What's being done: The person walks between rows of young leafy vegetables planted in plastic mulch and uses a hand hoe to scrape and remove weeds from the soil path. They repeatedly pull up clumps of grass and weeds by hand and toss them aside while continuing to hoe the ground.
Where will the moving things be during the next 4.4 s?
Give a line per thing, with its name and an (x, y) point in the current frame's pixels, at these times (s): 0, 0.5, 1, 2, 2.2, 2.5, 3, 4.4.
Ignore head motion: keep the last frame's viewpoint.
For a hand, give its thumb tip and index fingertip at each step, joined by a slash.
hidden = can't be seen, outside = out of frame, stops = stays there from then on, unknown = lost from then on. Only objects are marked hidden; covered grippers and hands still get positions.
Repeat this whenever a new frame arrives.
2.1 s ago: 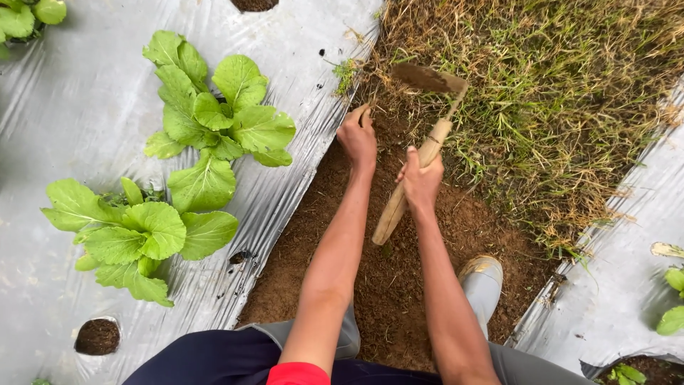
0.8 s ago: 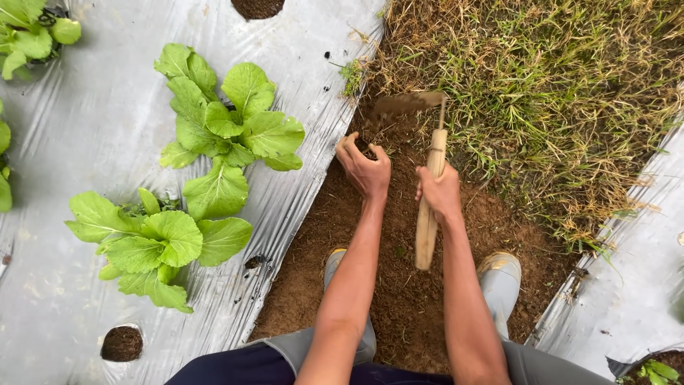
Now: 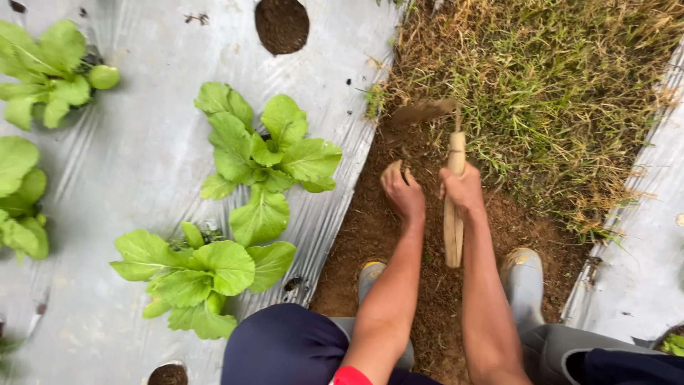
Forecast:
hand hoe with wooden handle: (456, 158) (452, 164) (438, 123) (445, 122) (437, 124) (436, 129) (433, 132) (442, 130)
small green weed tuft: (373, 101) (373, 101) (377, 96) (373, 114) (374, 117) stops
left hand: (406, 173)/(402, 162) (395, 148)/(390, 141) (383, 95)/(371, 90) (374, 119)/(374, 112) (374, 120)/(374, 113) (373, 122)/(373, 115) (373, 122)/(375, 117) (376, 125)/(375, 123)
right hand: (442, 171)/(442, 170) (442, 181)/(441, 181) (420, 140)/(424, 137) (431, 128)/(430, 139) (424, 132)/(425, 140) (424, 141)/(423, 146) (420, 149)/(420, 151) (425, 146)/(428, 146)

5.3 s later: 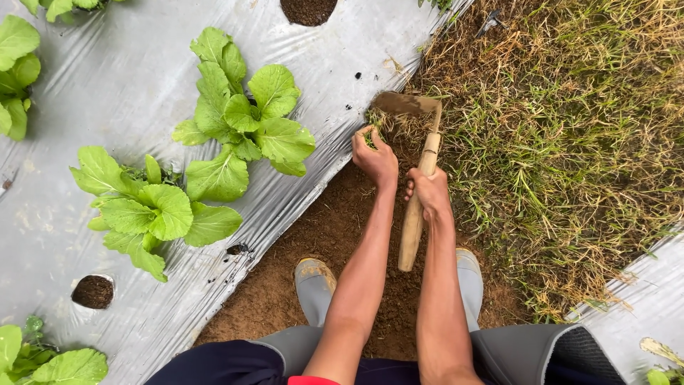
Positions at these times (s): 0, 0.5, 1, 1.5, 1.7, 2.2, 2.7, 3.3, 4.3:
hand hoe with wooden handle: (427, 159) (433, 159) (436, 158) (432, 155) (432, 154) (441, 152) (441, 151) (439, 154) (431, 155)
left hand: (371, 134)/(372, 129) (372, 134)/(372, 132) (372, 136)/(372, 133) (366, 116)/(357, 114) (374, 119)/(367, 111) (371, 128)/(369, 120) (368, 126)/(366, 122) (367, 128)/(364, 124) (377, 121)/(356, 97)
right hand: (408, 173)/(411, 172) (410, 175)/(416, 173) (412, 173)/(419, 170) (412, 169)/(418, 166) (420, 150)/(420, 157) (424, 154)/(425, 161) (425, 157)/(425, 158) (424, 162)/(423, 162) (417, 166)/(417, 165)

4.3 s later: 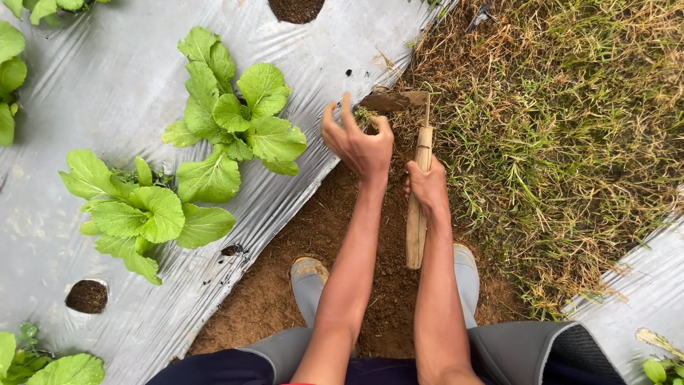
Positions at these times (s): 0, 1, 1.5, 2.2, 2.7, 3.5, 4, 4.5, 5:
hand hoe with wooden handle: (423, 153) (427, 155) (424, 153) (427, 156) (436, 155) (433, 158) (428, 156) (439, 156) (435, 154)
small green weed tuft: (363, 118) (352, 125) (352, 126) (348, 133) (356, 138) (354, 140) (352, 140) (376, 164) (384, 187)
left hand: (368, 120)/(346, 96) (357, 117)/(347, 124) (356, 121)/(354, 128) (360, 119)/(352, 125) (367, 130)/(359, 125) (367, 135)/(360, 131) (364, 136)/(356, 130) (389, 173)/(386, 164) (392, 131)/(372, 134)

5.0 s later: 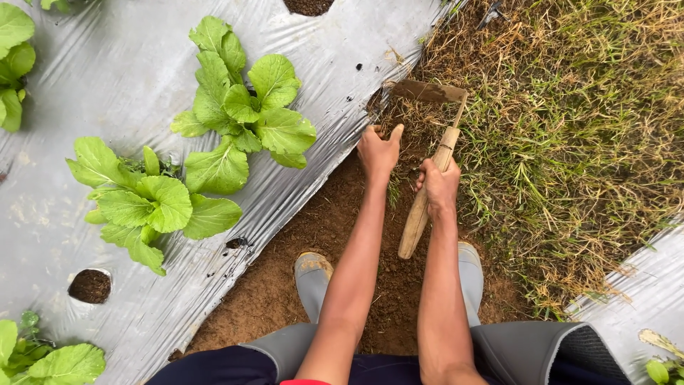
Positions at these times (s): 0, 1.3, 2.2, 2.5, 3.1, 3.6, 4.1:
left hand: (401, 128)/(380, 130) (391, 161)/(379, 153) (375, 123)/(379, 128) (395, 170)/(392, 172) (381, 112)/(367, 101) (373, 116)/(376, 110) (367, 123)/(368, 117)

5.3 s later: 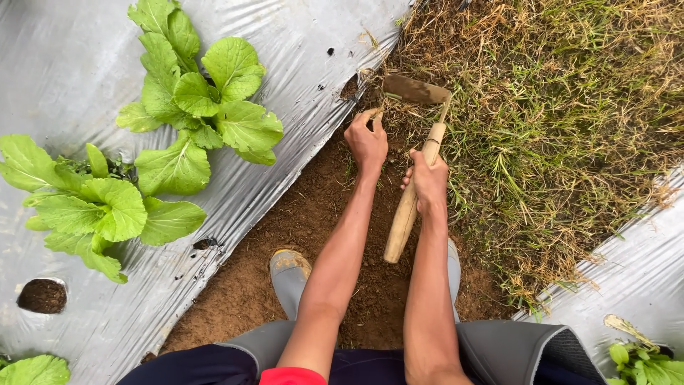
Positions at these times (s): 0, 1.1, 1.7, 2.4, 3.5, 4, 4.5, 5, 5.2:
hand hoe with wooden handle: (431, 149) (421, 164) (420, 167) (423, 166) (453, 182) (431, 179) (439, 176) (447, 173) (435, 183)
left hand: (377, 118)/(379, 112) (381, 129)/(378, 126) (382, 130)/(380, 128) (374, 140)/(373, 131) (379, 140)/(379, 134) (377, 151)/(359, 136) (393, 166)/(371, 145) (409, 151)/(379, 127) (409, 163)/(380, 131)
right hand: (413, 153)/(413, 155) (405, 167)/(410, 168) (403, 176)/(410, 175) (407, 175)/(413, 174) (435, 177)/(435, 183) (416, 186)/(417, 184) (422, 185)/(425, 181) (428, 184)/(432, 179) (419, 194)/(422, 192)

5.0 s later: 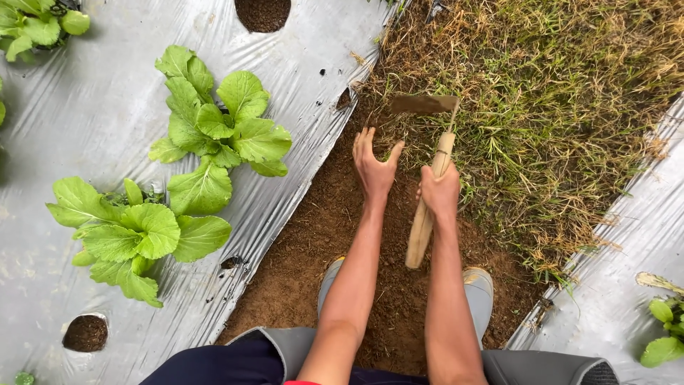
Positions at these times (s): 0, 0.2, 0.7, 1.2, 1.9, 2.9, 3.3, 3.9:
hand hoe with wooden handle: (441, 157) (433, 169) (443, 166) (446, 167) (459, 161) (455, 169) (461, 171) (462, 173)
left hand: (403, 143)/(373, 128) (405, 155)/(374, 131) (388, 152)/(376, 140) (385, 145)/(359, 132) (393, 143)/(379, 129) (400, 140)/(394, 134) (397, 145)/(399, 144) (394, 148)/(396, 143)
right hand: (426, 171)/(430, 166) (420, 181)/(423, 181) (426, 174)/(428, 173) (427, 176)/(430, 173) (438, 167)/(445, 161) (440, 176)/(442, 175) (446, 172)/(448, 175) (445, 178)/(446, 175)

